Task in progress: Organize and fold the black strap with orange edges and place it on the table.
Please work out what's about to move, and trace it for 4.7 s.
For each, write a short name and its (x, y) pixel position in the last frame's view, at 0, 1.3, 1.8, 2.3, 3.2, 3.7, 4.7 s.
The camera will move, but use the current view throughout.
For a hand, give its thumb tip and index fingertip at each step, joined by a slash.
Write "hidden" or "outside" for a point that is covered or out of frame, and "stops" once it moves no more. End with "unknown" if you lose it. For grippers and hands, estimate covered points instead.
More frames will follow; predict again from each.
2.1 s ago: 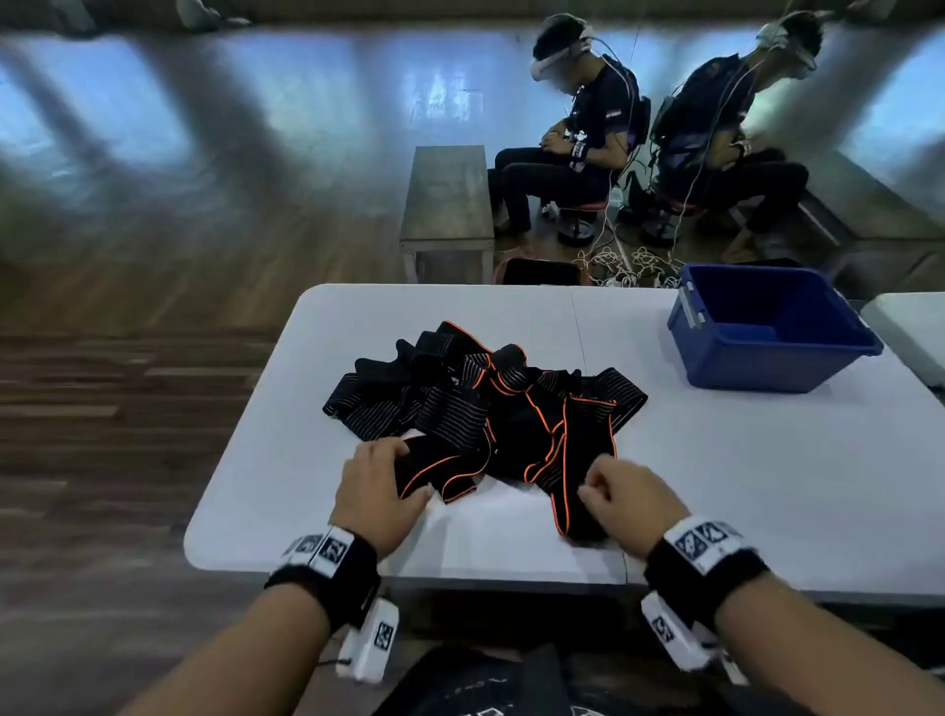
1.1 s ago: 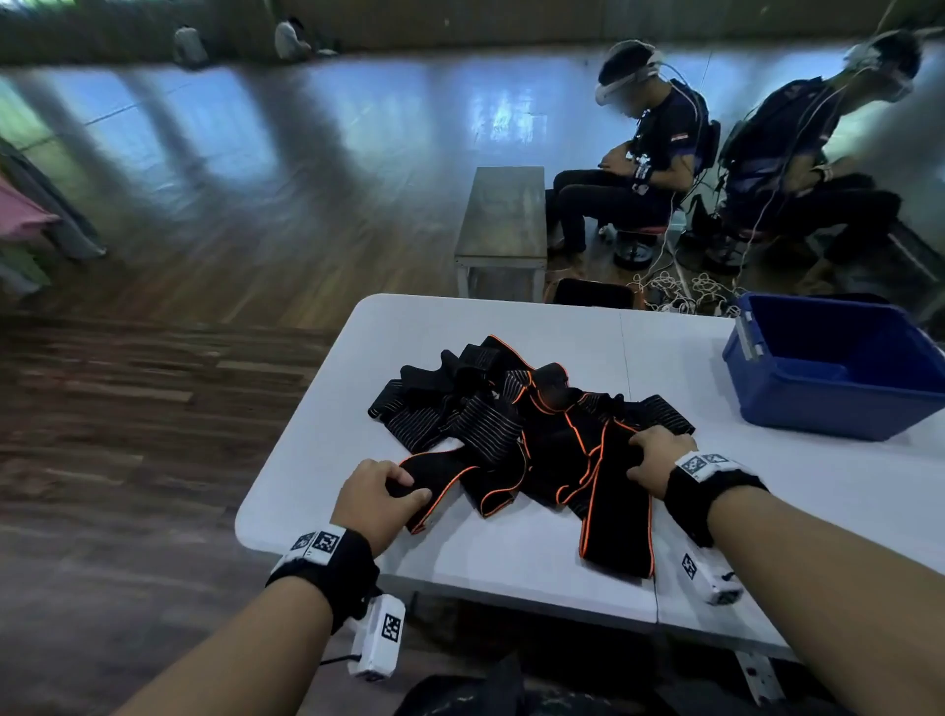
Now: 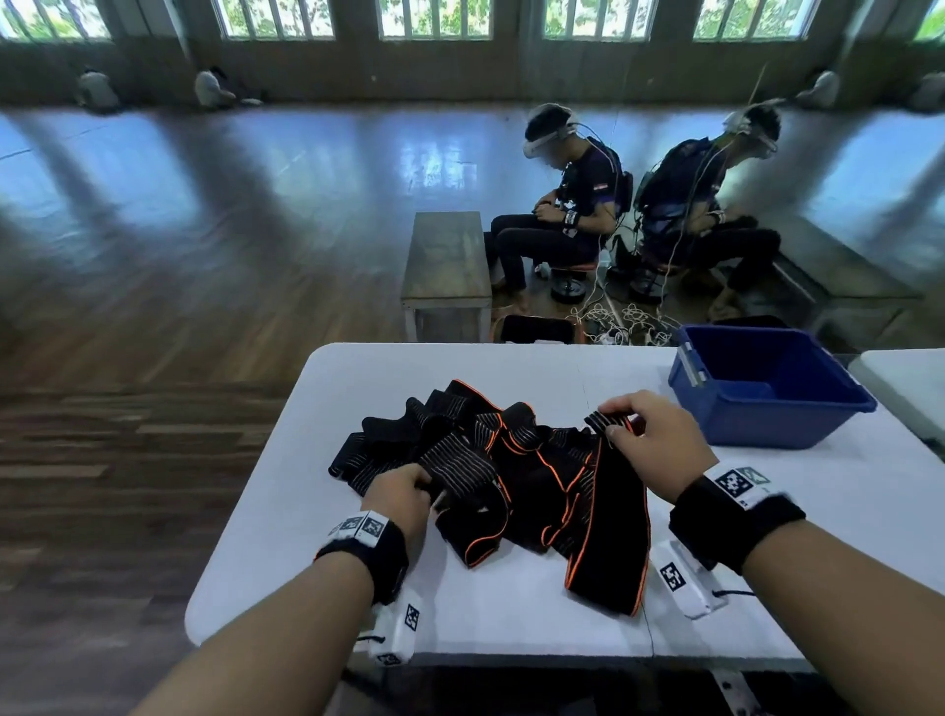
black strap with orange edges: (611, 531) (658, 434) (730, 423) (721, 422) (697, 434) (776, 407) (738, 396)
left hand: (417, 497)/(434, 490) (579, 338)/(586, 323) (696, 351)/(721, 315) (703, 358)/(715, 349) (689, 371)/(687, 320) (707, 324)/(728, 315) (707, 364)/(696, 319)
right hand: (613, 428)/(600, 410) (649, 342)/(646, 327) (724, 341)/(735, 326) (721, 350)/(725, 335) (744, 356)/(743, 332) (784, 377)/(792, 328) (765, 498)/(750, 464)

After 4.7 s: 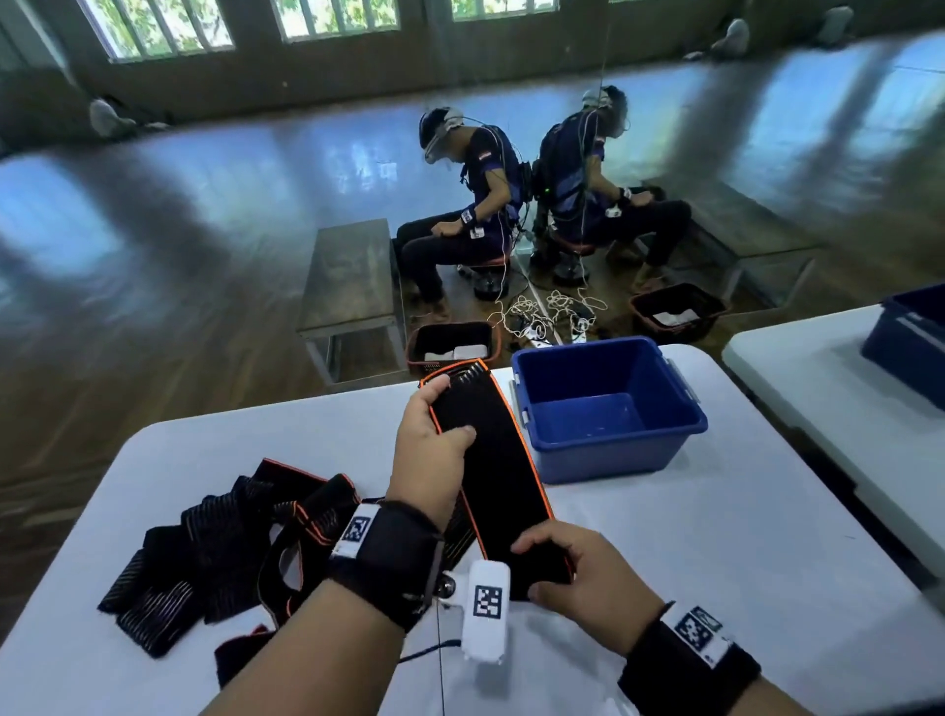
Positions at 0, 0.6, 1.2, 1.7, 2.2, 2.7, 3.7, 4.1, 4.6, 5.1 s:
black strap with orange edges: (498, 475) (515, 580) (458, 549) (460, 537) (459, 537) (468, 545) (466, 551) (463, 549) (472, 556) (466, 557)
left hand: (471, 434)/(454, 380) (483, 509)/(471, 466) (439, 482)/(441, 438) (430, 558)/(448, 546) (454, 671)/(453, 643) (444, 629)/(437, 611) (453, 672)/(457, 635) (455, 644)/(451, 616) (452, 617)/(443, 639) (441, 617)/(453, 588)
right hand: (539, 596)/(516, 558) (568, 666)/(562, 619) (489, 629)/(494, 597) (504, 610)/(501, 599) (521, 675)/(506, 649) (500, 613)/(531, 650) (500, 673)/(496, 635) (497, 629)/(492, 618) (495, 599)/(515, 622) (484, 650)/(494, 585)

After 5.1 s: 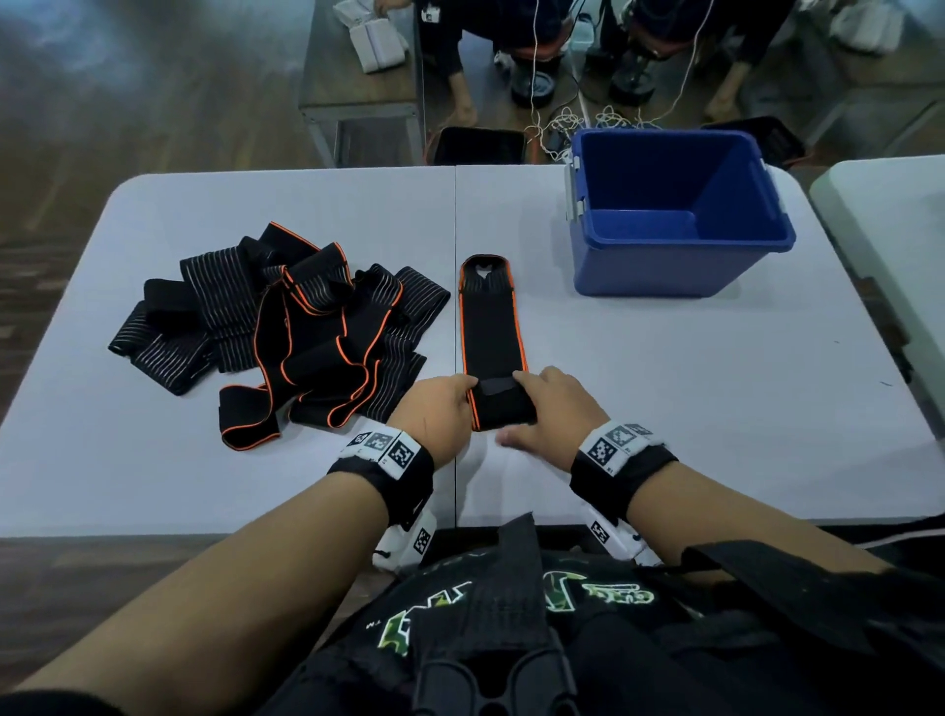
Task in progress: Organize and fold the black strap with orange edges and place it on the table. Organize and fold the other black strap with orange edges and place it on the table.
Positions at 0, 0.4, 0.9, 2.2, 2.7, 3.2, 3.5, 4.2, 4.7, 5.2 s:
black strap with orange edges: (492, 347) (502, 344) (506, 355) (509, 373) (508, 377) (608, 360) (711, 355) (742, 328) stops
black strap with orange edges: (349, 354) (349, 354) (349, 354) (349, 354) (349, 354) (349, 354) (349, 354) (349, 354) (349, 354) (350, 373)
left hand: (461, 395)/(474, 374) (483, 398)/(466, 413) (484, 389)/(466, 374) (490, 388)/(485, 373) (483, 376)/(484, 373) (587, 358)/(586, 346) (702, 359)/(697, 340) (610, 341)/(611, 325) (357, 417)/(353, 394) (344, 457)/(343, 425)
right hand: (500, 427)/(515, 377) (513, 396)/(523, 406) (515, 386)/(541, 367) (538, 385)/(533, 377) (536, 392)/(528, 360) (651, 367)/(656, 352) (757, 364)/(767, 338) (684, 341)/(687, 332) (461, 394)/(461, 387) (395, 337)/(389, 321)

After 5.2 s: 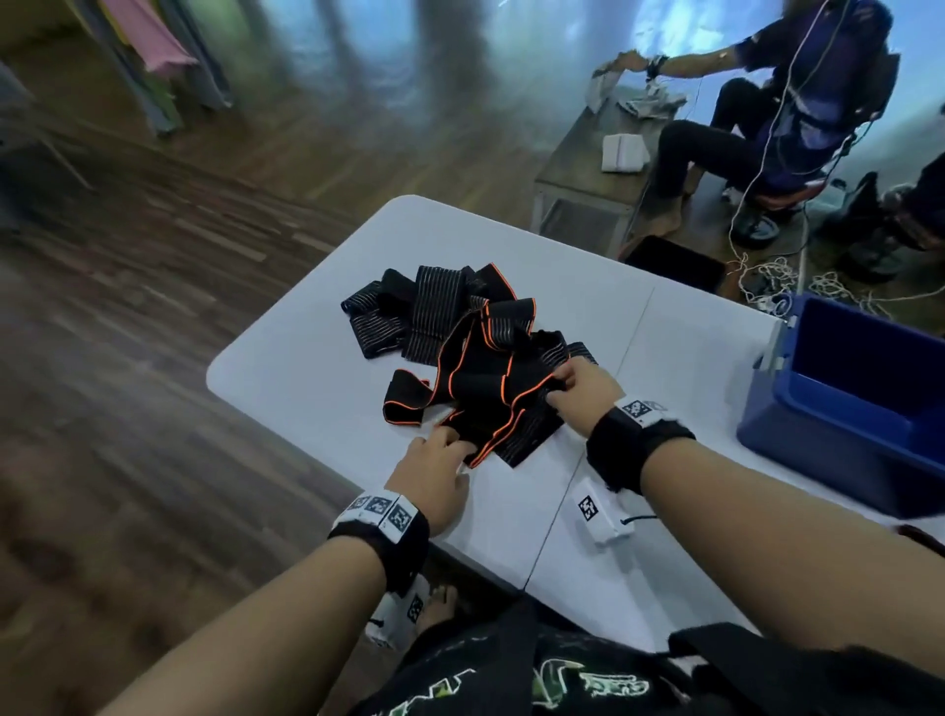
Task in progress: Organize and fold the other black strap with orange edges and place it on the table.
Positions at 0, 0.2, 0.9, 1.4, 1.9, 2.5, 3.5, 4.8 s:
black strap with orange edges: (499, 406) (499, 407) (520, 403) (521, 387) (598, 305) (768, 235) (808, 328) (717, 334)
left hand: (463, 471)/(473, 445) (457, 476)/(470, 454) (523, 348)/(535, 338) (552, 253)/(555, 249) (613, 50)/(630, 37) (780, 70)/(809, 37) (848, 164)/(879, 123) (711, 285)/(731, 225)
right hand: (552, 396)/(553, 380) (551, 360)/(549, 343) (589, 369)/(597, 363) (606, 339)/(605, 331) (674, 132)/(675, 110) (829, 98)/(875, 79) outside (694, 417)/(722, 366)

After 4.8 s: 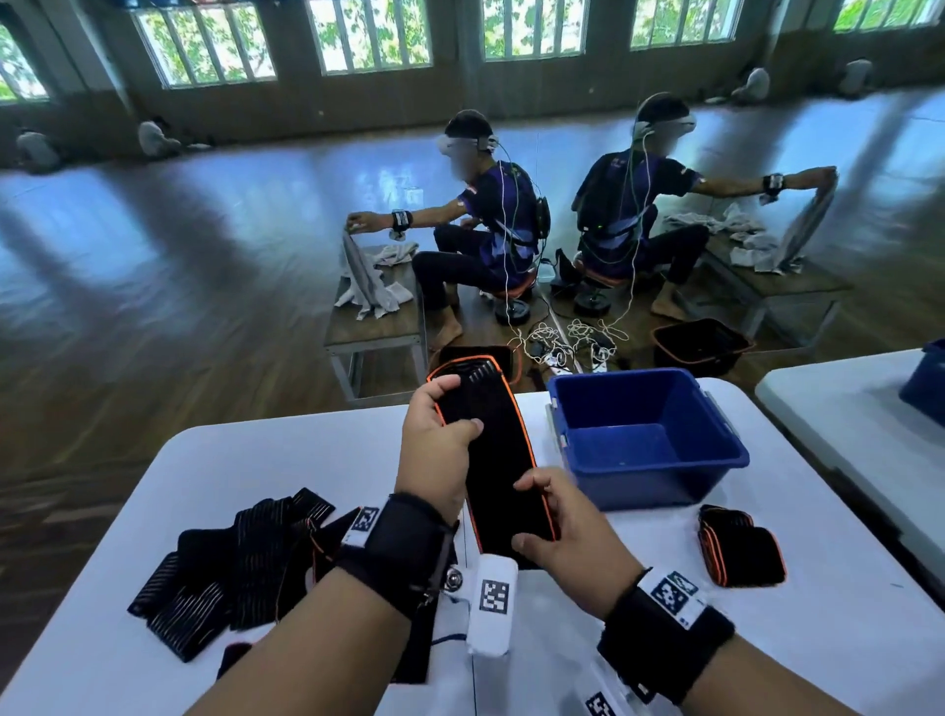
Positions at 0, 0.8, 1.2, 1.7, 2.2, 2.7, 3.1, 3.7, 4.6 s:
black strap with orange edges: (499, 465) (519, 596) (521, 586) (517, 581) (523, 576) stops
left hand: (474, 431)/(462, 384) (497, 517)/(493, 485) (497, 529)/(505, 526) outside/(506, 681) (502, 656)/(496, 702) (505, 658)/(499, 651) (530, 698)/(510, 662) (506, 638)/(503, 655) (496, 637)/(508, 622)
right hand: (521, 543)/(514, 492) (547, 684)/(552, 634) (563, 661)/(561, 658) (587, 705)/(561, 673) (561, 659)/(601, 696) (560, 663)/(565, 640) (548, 676)/(547, 653) (553, 647)/(553, 644) (559, 636)/(554, 631)

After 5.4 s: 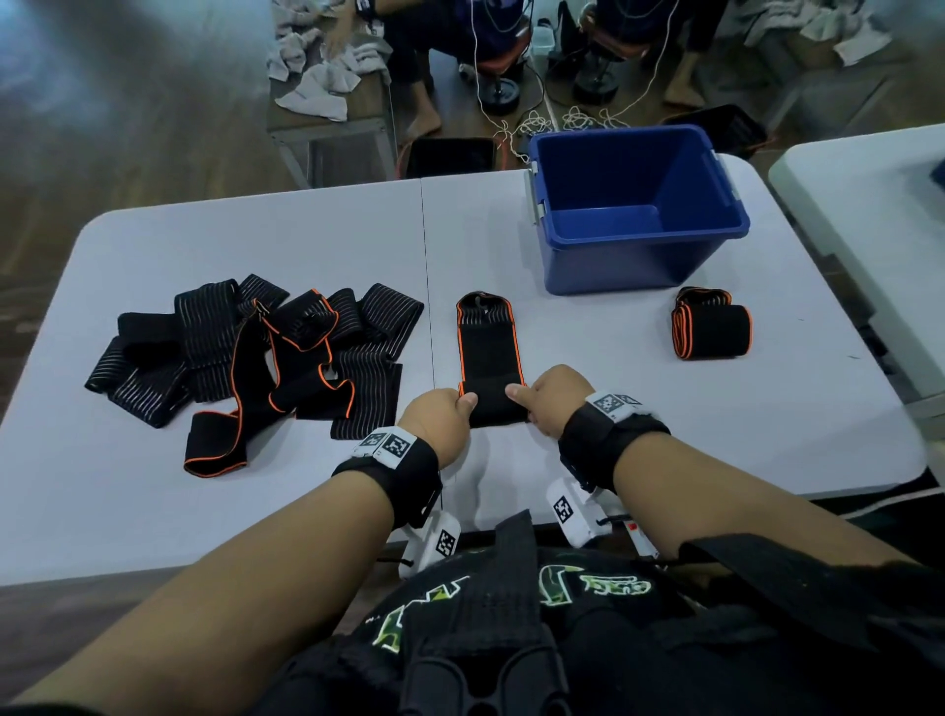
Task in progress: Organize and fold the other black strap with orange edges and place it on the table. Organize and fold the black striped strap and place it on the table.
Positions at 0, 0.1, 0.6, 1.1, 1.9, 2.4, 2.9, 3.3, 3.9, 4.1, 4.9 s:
black strap with orange edges: (490, 362) (490, 362) (491, 361) (486, 356) (489, 361) (509, 361) (626, 334) (633, 335) stops
black striped strap: (372, 362) (372, 362) (372, 362) (372, 362) (372, 362) (372, 362) (372, 362) (372, 362) (372, 362) (370, 370) (351, 396)
left hand: (468, 388)/(460, 417) (468, 388)/(458, 418) (466, 389)/(467, 383) (468, 393)/(470, 389) (461, 357)/(453, 363) (483, 362)/(474, 349) (616, 345)/(606, 333) (618, 342)/(598, 340) (398, 403)/(377, 395) (383, 434)/(361, 420) (325, 420)/(346, 419)
right hand: (507, 385)/(534, 416) (506, 386)/(533, 415) (513, 384)/(523, 377) (514, 394)/(509, 378) (515, 358)/(524, 355) (543, 361)/(542, 349) (657, 354)/(669, 337) (679, 354)/(680, 338) (472, 384)/(467, 383) (439, 397)/(433, 395) (372, 435)/(365, 368)

